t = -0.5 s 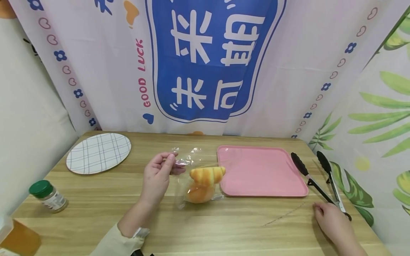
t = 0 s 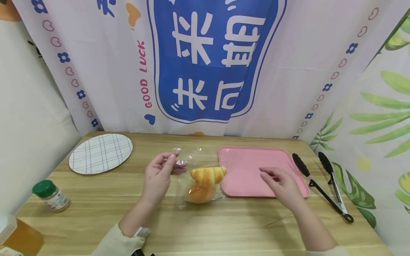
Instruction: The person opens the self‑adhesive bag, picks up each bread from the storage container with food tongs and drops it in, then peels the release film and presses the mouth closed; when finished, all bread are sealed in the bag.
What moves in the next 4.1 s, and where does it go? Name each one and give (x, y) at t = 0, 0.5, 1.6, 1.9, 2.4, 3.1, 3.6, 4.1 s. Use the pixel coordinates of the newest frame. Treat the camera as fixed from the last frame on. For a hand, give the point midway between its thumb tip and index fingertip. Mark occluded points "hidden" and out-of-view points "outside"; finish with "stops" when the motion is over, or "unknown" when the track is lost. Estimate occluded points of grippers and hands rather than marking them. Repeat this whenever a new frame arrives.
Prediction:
left hand: (171, 156) (166, 154) (167, 158) (166, 157) (165, 161) (165, 164) (170, 164) (172, 164)
right hand: (255, 171) (226, 158) (226, 156) (227, 157) (229, 160) (232, 163) stops

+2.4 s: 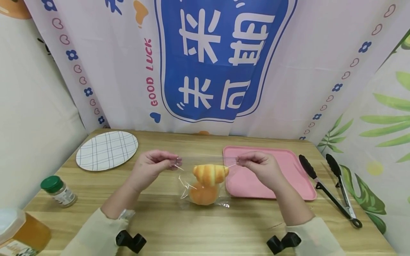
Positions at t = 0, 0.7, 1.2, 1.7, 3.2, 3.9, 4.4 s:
left hand: (170, 160) (170, 163) (175, 163) (177, 163) (187, 161) (185, 164) (181, 164)
right hand: (234, 160) (237, 163) (237, 164) (236, 163) (210, 160) (205, 168) (222, 167)

